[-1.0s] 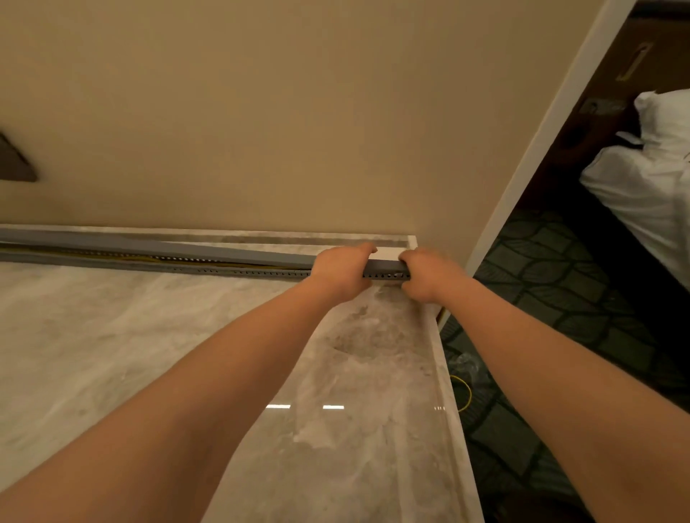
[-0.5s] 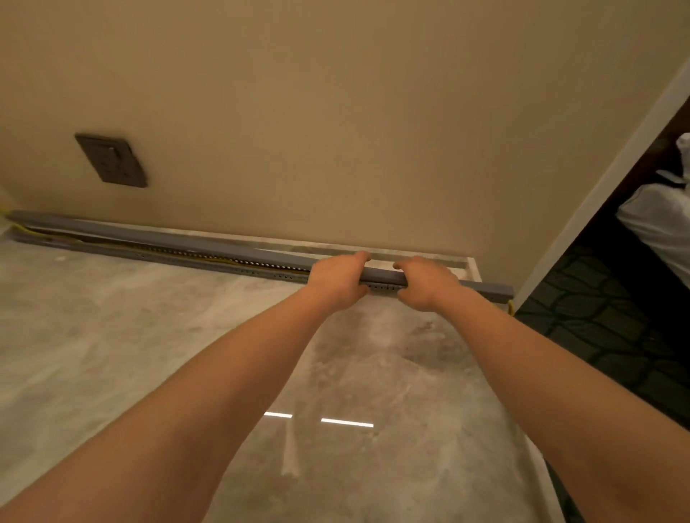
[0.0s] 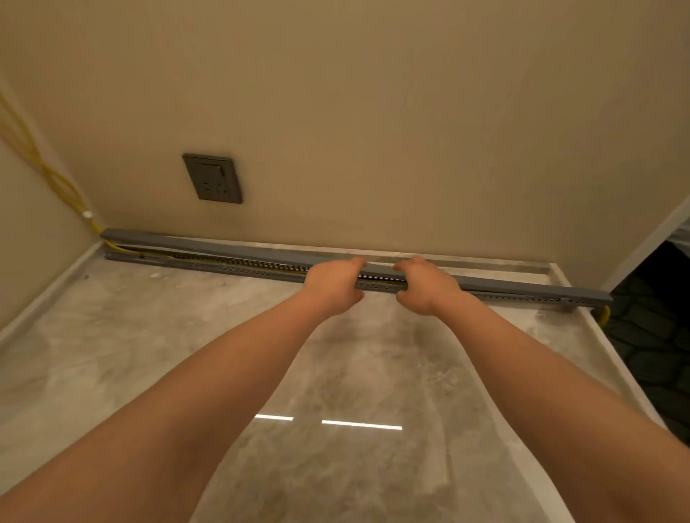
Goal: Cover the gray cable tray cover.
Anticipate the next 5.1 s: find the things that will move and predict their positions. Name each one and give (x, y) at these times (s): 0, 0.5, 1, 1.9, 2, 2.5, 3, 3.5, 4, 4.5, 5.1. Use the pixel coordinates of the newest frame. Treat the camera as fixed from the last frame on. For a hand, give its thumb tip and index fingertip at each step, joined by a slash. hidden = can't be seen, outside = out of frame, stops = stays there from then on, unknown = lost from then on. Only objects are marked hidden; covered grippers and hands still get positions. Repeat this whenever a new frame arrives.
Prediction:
long gray cable tray cover: (354, 269) (319, 259) (296, 258) (260, 248) (259, 253) (266, 262) (265, 264) (269, 262) (264, 265) stops
gray slotted cable tray base: (350, 285) (319, 277) (319, 277) (311, 279) (312, 281) (321, 286) (324, 291) (331, 290) (323, 290) (320, 290) (325, 292)
left hand: (363, 285)/(362, 257) (275, 285)/(268, 259) (179, 274)/(175, 258) (99, 247)/(113, 210) (99, 248)/(112, 213) (107, 258)/(119, 228) (122, 265)/(122, 252) (123, 267)/(125, 250) (111, 260)/(122, 253) (106, 258)/(117, 254) (118, 253)/(133, 253)
right hand: (400, 290)/(395, 264) (306, 278)/(299, 256) (228, 267)/(223, 249) (126, 251)/(142, 241) (129, 254)/(142, 248) (136, 262)/(150, 259) (131, 263)/(147, 266) (134, 254)/(141, 256) (131, 263)/(146, 260) (131, 262)/(136, 258) (123, 271)/(138, 262)

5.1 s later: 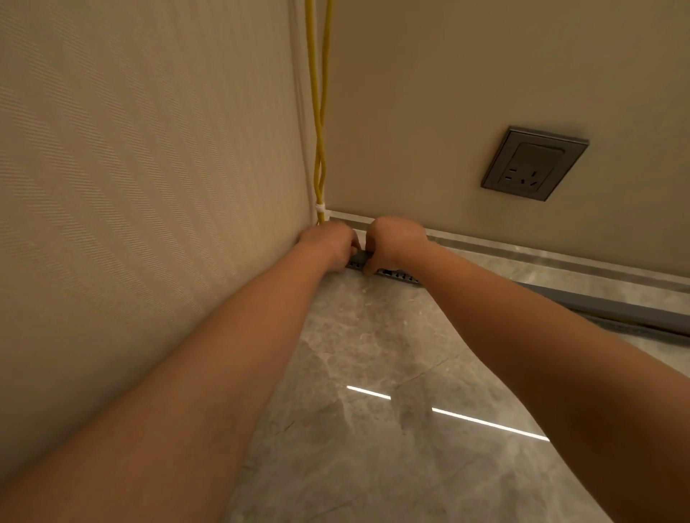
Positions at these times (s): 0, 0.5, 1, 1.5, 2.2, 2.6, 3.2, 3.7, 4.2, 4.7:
long gray cable tray cover: (588, 302) (589, 308) (588, 307) (593, 314) (673, 333) (655, 326) (662, 322) (642, 288) (644, 279) (675, 284)
gray slotted cable tray base: (593, 321) (606, 328) (603, 326) (586, 328) (674, 351) (643, 339) (656, 337) (637, 302) (638, 293) (667, 299)
left hand: (354, 245)/(360, 244) (348, 263)/(356, 257) (347, 267)/(353, 253) (348, 260)/(356, 256) (447, 301)/(446, 285) (558, 317)/(555, 302) (649, 325)/(636, 311) (614, 293)/(601, 276) (608, 277)/(607, 256) (653, 283)/(626, 266)
right hand: (364, 270)/(373, 258) (363, 274)/(370, 261) (360, 277)/(361, 259) (376, 273)/(381, 266) (522, 325)/(517, 304) (668, 348)/(648, 324) outside outside outside outside

